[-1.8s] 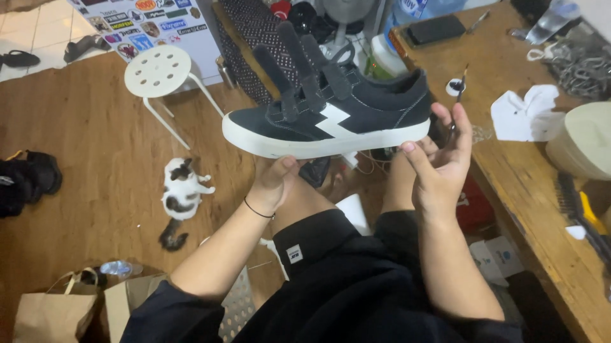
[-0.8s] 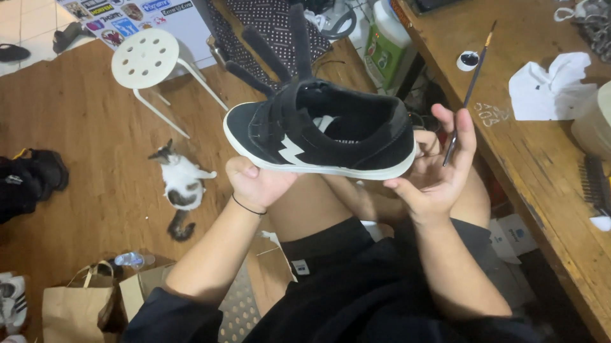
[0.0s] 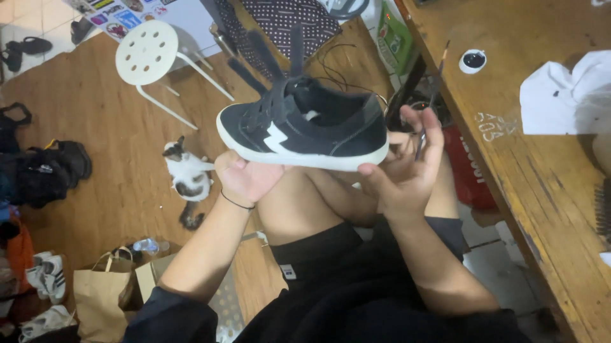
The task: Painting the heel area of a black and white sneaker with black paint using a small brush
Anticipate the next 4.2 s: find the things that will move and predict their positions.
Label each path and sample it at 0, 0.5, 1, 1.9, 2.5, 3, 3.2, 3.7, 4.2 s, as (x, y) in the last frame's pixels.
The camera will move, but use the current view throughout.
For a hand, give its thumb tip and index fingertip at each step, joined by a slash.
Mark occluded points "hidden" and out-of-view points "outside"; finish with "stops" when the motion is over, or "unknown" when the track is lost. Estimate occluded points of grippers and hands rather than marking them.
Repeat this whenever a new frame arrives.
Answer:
black and white sneaker: (304, 126) (316, 109) (313, 96) (339, 84) (344, 86) (353, 90) (355, 93) (360, 92) (365, 94)
small thin paintbrush: (432, 98) (437, 93) (432, 88) (502, 66) (498, 67) (509, 66) (526, 62) (531, 84) (482, 93)
left hand: (247, 163)/(268, 125) (268, 134)/(274, 104) (250, 125)/(266, 73) (307, 79)/(326, 57) (315, 80)/(335, 64) (323, 79)/(344, 66) (322, 81)/(344, 70) (325, 81)/(349, 71) (331, 84)/(359, 74)
right hand: (364, 168)/(427, 112) (378, 143)/(430, 105) (373, 142)/(428, 98) (517, 71)/(509, 75) (501, 70)/(501, 72) (509, 67)/(515, 71) (531, 62)/(534, 60) (566, 82)/(555, 75) (496, 87)/(506, 88)

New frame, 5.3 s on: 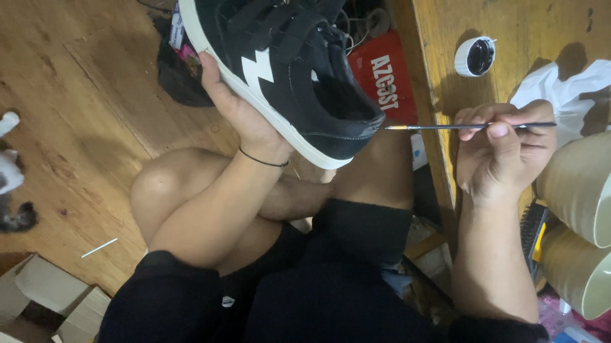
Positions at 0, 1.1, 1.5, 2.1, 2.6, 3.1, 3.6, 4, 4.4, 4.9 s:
black and white sneaker: (284, 71) (277, 70) (267, 65) (245, 64) (246, 66) stops
small thin paintbrush: (468, 127) (471, 125) (475, 133) (457, 135) (455, 132) (455, 131) stops
left hand: (207, 57)/(254, 22) (201, 57)/(249, 21) (183, 60)/(223, 15) (138, 76)/(155, 13) (139, 75)/(159, 11) (141, 76)/(161, 13) stops
right hand: (493, 122)/(505, 126) (495, 121)/(512, 125) (500, 126)/(515, 128) (483, 131)/(499, 129) stops

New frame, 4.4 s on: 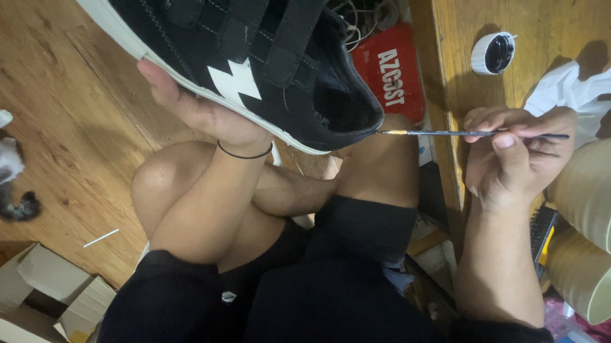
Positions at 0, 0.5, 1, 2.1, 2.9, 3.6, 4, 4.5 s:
black and white sneaker: (254, 64) (254, 63) (252, 63) (251, 62) (234, 47) (224, 49) (240, 44) (257, 46)
small thin paintbrush: (472, 133) (474, 130) (474, 131) (474, 131) (563, 126) (554, 120) (566, 127) (474, 133)
left hand: (142, 68)/(167, 6) (142, 69)/(165, 2) (141, 70)/(168, 7) (139, 67)/(168, 1) (132, 63)/outside (130, 64)/outside (144, 48)/outside (155, 48)/outside
right hand: (494, 132)/(522, 134) (498, 130)/(526, 131) (500, 129)/(525, 131) (500, 130)/(526, 132) (586, 140)/(603, 160) (571, 123)/(586, 144) (587, 142)/(601, 153) (503, 134)/(521, 139)

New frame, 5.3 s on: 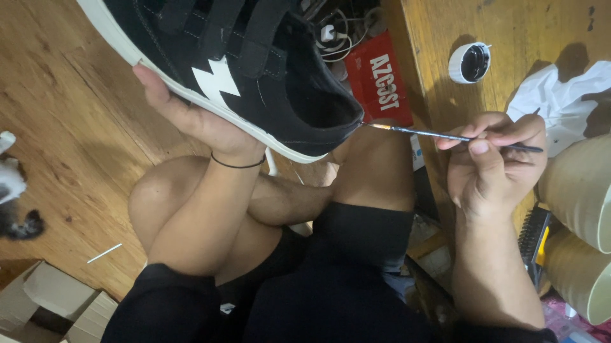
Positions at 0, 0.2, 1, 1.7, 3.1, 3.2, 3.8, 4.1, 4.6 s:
black and white sneaker: (236, 66) (234, 65) (242, 67) (247, 67) (289, 84) (290, 82) stops
small thin paintbrush: (452, 137) (451, 140) (448, 143) (451, 142) (463, 126) stops
left hand: (138, 74)/(166, 17) (138, 75)/(161, 15) (147, 70)/(163, 24) (154, 67)/(185, 18) (222, 54)/(267, 41) stops
right hand: (474, 139)/(496, 143) (469, 142)/(491, 143) (472, 143)/(491, 145) (473, 142)/(493, 144) (496, 122)/(510, 127) (500, 121)/(514, 127) (492, 122)/(508, 128) (495, 119)/(509, 127) (494, 116)/(507, 122)

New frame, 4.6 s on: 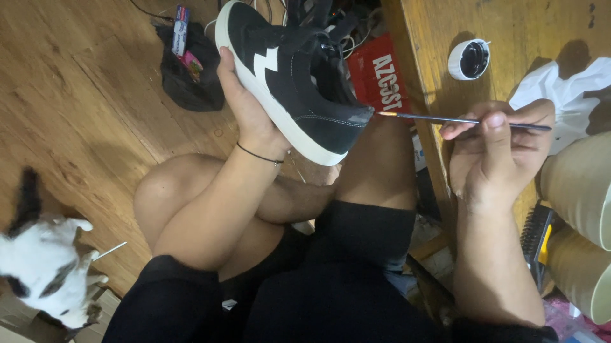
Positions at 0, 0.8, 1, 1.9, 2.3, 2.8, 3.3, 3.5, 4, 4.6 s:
small thin paintbrush: (462, 120) (459, 124) (459, 124) (486, 130) (552, 126) (534, 115) (550, 123) (549, 105) (462, 133) (460, 124)
left hand: (226, 52)/(272, 38) (230, 50)/(279, 38) (228, 50)/(272, 34) (222, 46)/(271, 31) (223, 45)/(265, 26) (222, 45)/(267, 26) (221, 46)/(268, 31) (222, 47)/(266, 29) (224, 48)/(265, 27) (225, 52)/(270, 38)
right hand: (493, 113)/(506, 119) (489, 119)/(503, 122) (485, 122)/(500, 125) (523, 128)/(533, 133) (583, 147)/(592, 155) (557, 122)/(568, 138) (579, 132)/(587, 147) (583, 127)/(586, 136) (487, 134)/(510, 134) (478, 125)/(504, 129)

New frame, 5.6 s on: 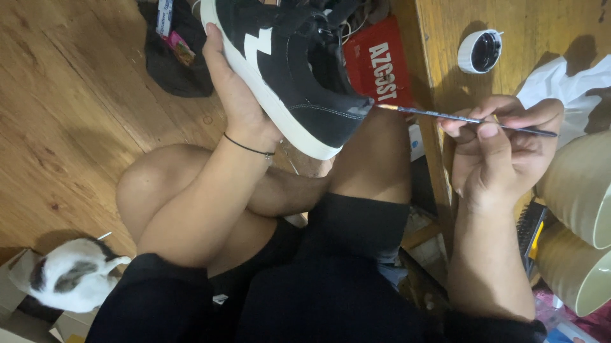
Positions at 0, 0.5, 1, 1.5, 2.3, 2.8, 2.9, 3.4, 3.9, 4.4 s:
small thin paintbrush: (464, 119) (465, 120) (462, 123) (454, 127) (458, 128) (461, 129) (459, 130) (525, 142) (548, 131) (539, 122)
right hand: (483, 121)/(512, 125) (483, 123)/(511, 124) (479, 126)/(511, 128) (472, 134)/(502, 132) (476, 132)/(506, 131) (478, 131)/(511, 131) (476, 132)/(507, 133) (549, 153)/(587, 167) (566, 135)/(568, 154) (559, 112)/(532, 162)

